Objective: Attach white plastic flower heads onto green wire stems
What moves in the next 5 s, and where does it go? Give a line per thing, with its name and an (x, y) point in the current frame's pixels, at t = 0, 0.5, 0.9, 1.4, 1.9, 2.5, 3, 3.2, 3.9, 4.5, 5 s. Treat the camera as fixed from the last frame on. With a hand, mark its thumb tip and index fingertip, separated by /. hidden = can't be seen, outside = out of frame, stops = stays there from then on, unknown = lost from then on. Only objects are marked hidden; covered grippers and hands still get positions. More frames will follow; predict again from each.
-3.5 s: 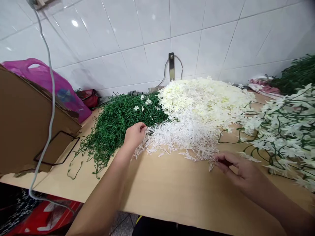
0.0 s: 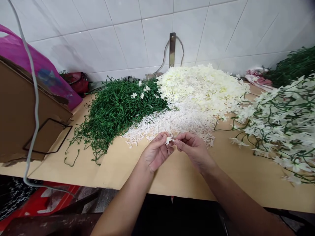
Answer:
white plastic flower head: (169, 140) (171, 141) (169, 142) (172, 142) (175, 144) (174, 146) (179, 145) (178, 145) (190, 141) (197, 137) (194, 136)
left hand: (168, 137)/(167, 136) (171, 138)/(169, 136) (171, 138)/(168, 137) (173, 138)/(170, 135) (175, 140)/(173, 143) (177, 140)/(174, 145) (152, 116)/(152, 113) (159, 113)/(160, 115) (175, 142)/(174, 143) (176, 145)/(171, 143) (175, 147)/(175, 143)
right hand: (174, 142)/(177, 142) (173, 143)/(174, 142) (171, 144)/(177, 144) (172, 142)/(178, 142) (174, 146)/(175, 142) (176, 145)/(178, 149) (181, 144)/(183, 148) (181, 144)/(183, 148) (192, 141)/(193, 144) (198, 138)/(200, 139) (193, 137)/(196, 137)

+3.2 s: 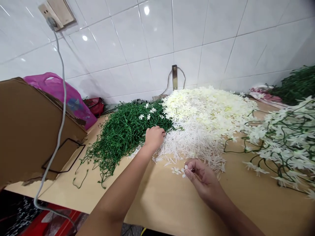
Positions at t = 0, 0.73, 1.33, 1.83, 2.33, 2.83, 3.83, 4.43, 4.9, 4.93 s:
white plastic flower head: (185, 170) (196, 168) (202, 164) (200, 161) (188, 171) (186, 167) (184, 168) (182, 169) stops
green wire stem: hidden (185, 160) (183, 161) (184, 161) (170, 179) (172, 186) stops
left hand: (164, 134)/(165, 136) (181, 167)/(180, 168) (182, 171)/(177, 168) (181, 174)/(181, 169) (172, 164)/(171, 164) (182, 166)/(179, 171) (183, 169)/(180, 170) (181, 167)/(179, 172) stops
right hand: (187, 170)/(190, 174) (198, 168)/(199, 170) (204, 165)/(206, 166) (198, 163)/(202, 163) (189, 171)/(191, 172) (187, 166)/(190, 169) (185, 168)/(189, 171) (182, 170)/(185, 171) stops

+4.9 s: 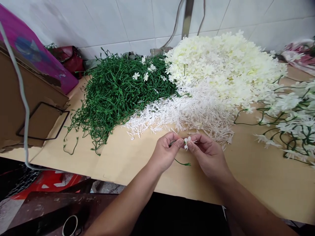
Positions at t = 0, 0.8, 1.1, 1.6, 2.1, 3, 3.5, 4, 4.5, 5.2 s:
white plastic flower head: (187, 142) (188, 142) (188, 143) (185, 143) (185, 142) (186, 142) (187, 142) (187, 144) (190, 146) (190, 149)
green wire stem: (174, 158) (177, 161) (176, 160) (176, 160) (172, 160) (171, 161) (172, 163) (171, 163) (171, 164) (173, 165)
left hand: (186, 139)/(181, 145) (186, 140)/(183, 146) (186, 140)/(183, 144) (184, 140)/(180, 145) (186, 137)/(179, 144) (187, 139)/(180, 145) (187, 140)/(181, 147) (188, 139)/(181, 147) (189, 142)/(185, 150) (187, 146)/(185, 152)
right hand: (186, 142)/(190, 145) (188, 142)/(189, 144) (187, 142)/(189, 144) (185, 143)/(189, 146) (185, 142)/(188, 145) (187, 143)/(190, 144) (189, 142)/(191, 143) (188, 144)/(188, 146) (189, 146)/(190, 149) (190, 150)/(189, 151)

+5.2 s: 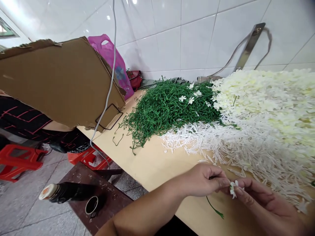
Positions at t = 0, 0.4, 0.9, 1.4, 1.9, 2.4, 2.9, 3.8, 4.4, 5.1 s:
white plastic flower head: (233, 189) (236, 188) (232, 188) (231, 187) (232, 185) (232, 186) (233, 184) stops
left hand: (229, 184)/(225, 189) (233, 184)/(229, 194) (230, 185)/(226, 194) (231, 185)/(226, 193) (235, 181)/(226, 192) (235, 181)/(226, 192) (236, 178)/(226, 190) (229, 179)/(226, 190) stops
right hand: (234, 190)/(231, 191) (237, 188)/(236, 192) (230, 187)/(232, 195) (231, 186)/(231, 192) (233, 183)/(231, 190) (232, 185)/(231, 189) (234, 183)/(232, 188) stops

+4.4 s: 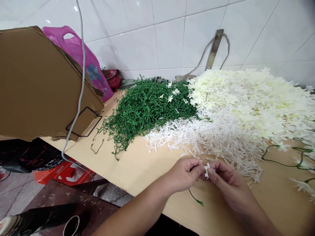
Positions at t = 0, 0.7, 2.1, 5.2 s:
green wire stem: (190, 189) (189, 190) (191, 187) (183, 178)
left hand: (206, 167)/(203, 178) (206, 167)/(201, 178) (211, 165)/(201, 176) (185, 171)/(182, 172)

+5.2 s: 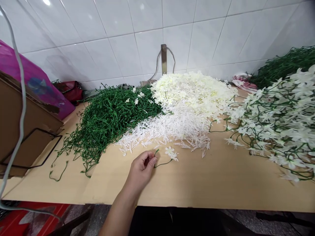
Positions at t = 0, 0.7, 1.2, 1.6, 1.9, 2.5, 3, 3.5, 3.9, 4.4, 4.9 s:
white plastic flower head: (174, 157) (174, 157) (169, 172) (168, 168) (168, 165) (173, 159) (161, 151) (161, 153) (161, 151) (163, 150) (164, 149)
white plastic flower head: (169, 151) (169, 151) (169, 151) hidden hidden hidden hidden (165, 142) (163, 138) stops
green wire stem: (156, 166) (156, 166) (153, 167) (154, 166) (154, 162) (163, 147) (154, 138) (160, 133) stops
white plastic stamen: hidden hidden hidden hidden (172, 126) (175, 126) (175, 129) (167, 140) (167, 138) (166, 137) hidden
left hand: (157, 159)/(155, 162) (156, 158)/(155, 162) (154, 157)/(155, 159) (153, 157)/(154, 160) (153, 154)/(156, 145) (167, 159)/(168, 160) (155, 149)/(159, 148) (160, 142)/(160, 145) (161, 140)/(159, 141) stops

